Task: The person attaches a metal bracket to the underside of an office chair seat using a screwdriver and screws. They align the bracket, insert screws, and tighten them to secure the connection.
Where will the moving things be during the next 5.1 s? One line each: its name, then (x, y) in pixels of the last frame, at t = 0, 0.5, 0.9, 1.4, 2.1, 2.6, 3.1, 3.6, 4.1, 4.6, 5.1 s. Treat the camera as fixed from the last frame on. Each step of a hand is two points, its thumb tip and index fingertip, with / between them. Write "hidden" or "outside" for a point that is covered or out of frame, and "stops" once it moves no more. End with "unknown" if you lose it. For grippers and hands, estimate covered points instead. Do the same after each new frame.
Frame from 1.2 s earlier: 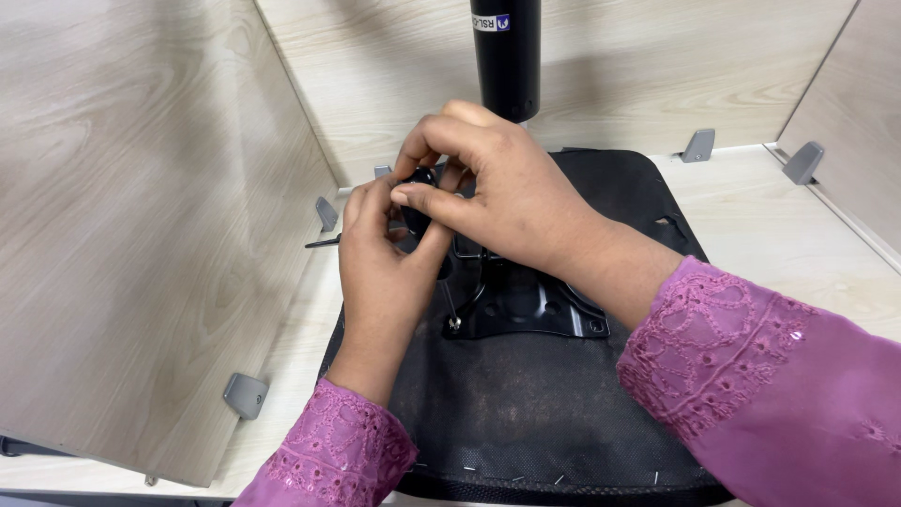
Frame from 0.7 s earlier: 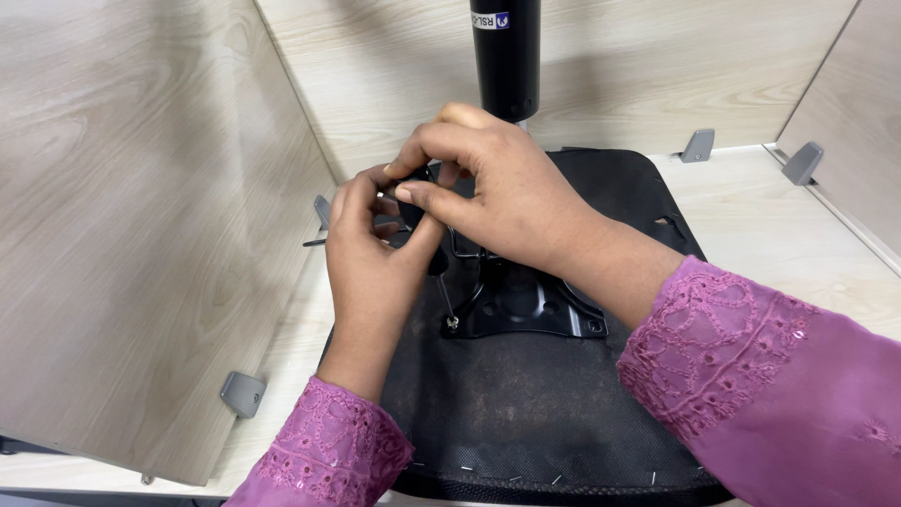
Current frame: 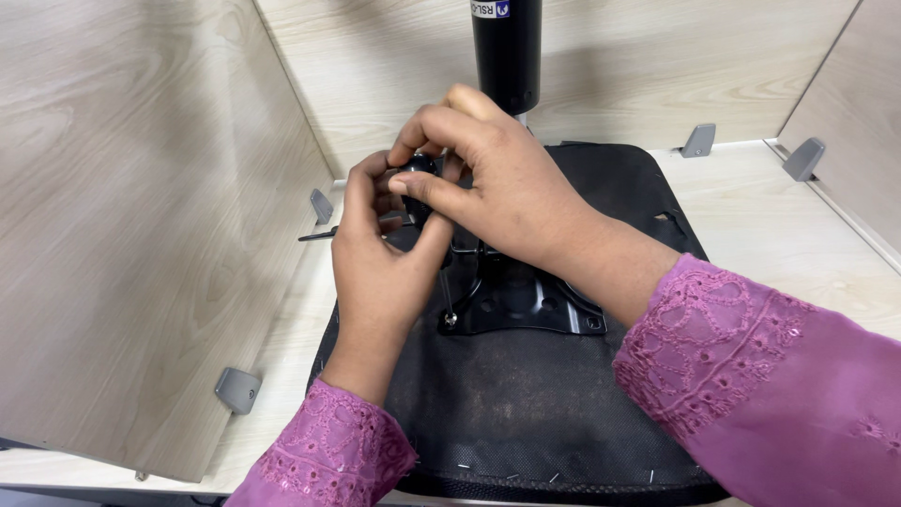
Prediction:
left hand: (447, 205)/(399, 165) (454, 328)/(442, 312) (458, 326)/(445, 314) (453, 326)/(445, 313) (451, 321)/(447, 313) (453, 323)/(447, 315) (453, 322)/(446, 313) (454, 325)/(450, 305) (448, 238)/(403, 188) (458, 222)/(420, 172) (464, 219)/(429, 165)
right hand: (400, 184)/(402, 159) (404, 183)/(407, 161) (402, 191)/(412, 162) (399, 185)/(410, 159) (411, 183)/(412, 153) (419, 188)/(427, 158) (412, 175)/(425, 158) (396, 189)/(410, 166) (400, 195)/(421, 173) stops

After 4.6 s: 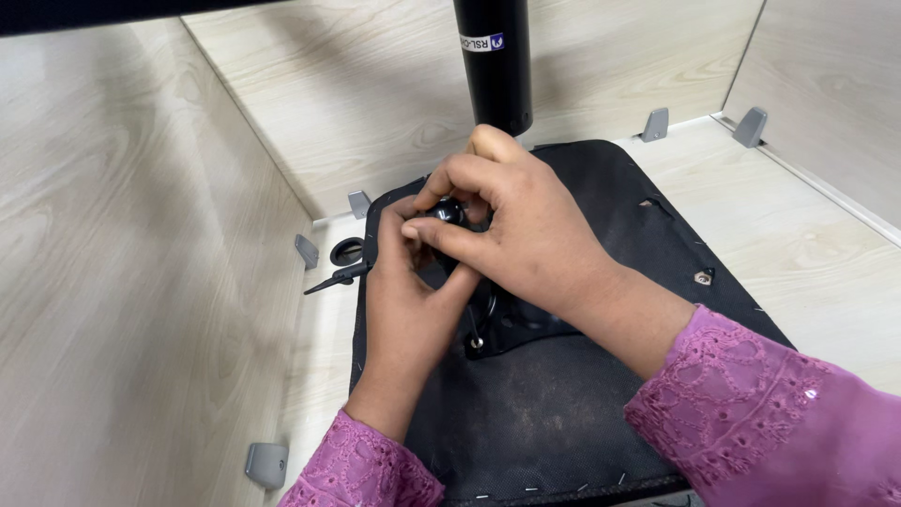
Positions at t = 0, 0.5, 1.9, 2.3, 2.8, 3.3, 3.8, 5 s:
left hand: (479, 247)/(432, 204) (484, 243)/(438, 196) (467, 229)/(430, 188) (462, 228)/(420, 192) (463, 233)/(421, 193) (461, 231)/(420, 188) (468, 233)/(432, 193) (455, 234)/(416, 195)
right hand: (420, 230)/(435, 208) (423, 233)/(438, 211) (432, 209)/(432, 192) (430, 208)/(426, 194) (420, 224)/(408, 195) (429, 217)/(426, 196) (427, 221)/(431, 193) (418, 219)/(413, 201)

